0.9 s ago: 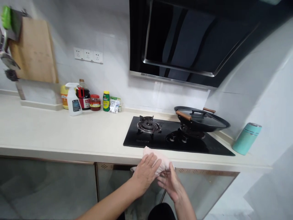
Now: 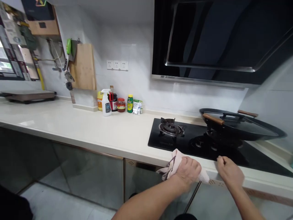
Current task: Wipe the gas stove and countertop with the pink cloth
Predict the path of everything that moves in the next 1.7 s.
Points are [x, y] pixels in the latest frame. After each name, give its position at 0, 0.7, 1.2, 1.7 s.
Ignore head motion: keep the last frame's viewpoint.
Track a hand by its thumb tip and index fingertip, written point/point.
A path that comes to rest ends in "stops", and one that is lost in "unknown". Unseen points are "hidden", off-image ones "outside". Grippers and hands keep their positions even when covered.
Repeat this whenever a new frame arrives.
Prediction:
pink cloth: [181, 166] [110, 154] [107, 154] [164, 162]
left hand: [196, 172]/[196, 166] [116, 160]/[121, 148] [117, 158]/[120, 147] [178, 167]/[180, 160]
right hand: [220, 159]/[218, 163] [227, 172]/[222, 168] [225, 170]/[221, 167] [225, 168]/[221, 166]

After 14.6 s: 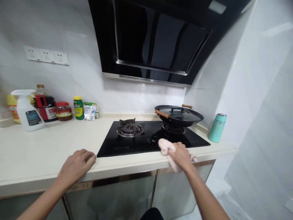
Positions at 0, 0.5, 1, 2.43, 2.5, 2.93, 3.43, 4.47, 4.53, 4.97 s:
pink cloth: [173, 153] [184, 144] hidden [141, 150] [146, 150] [181, 144] [172, 137] [140, 140] [138, 142] [109, 148]
right hand: [170, 150]/[171, 148] [180, 137]/[182, 138] unknown

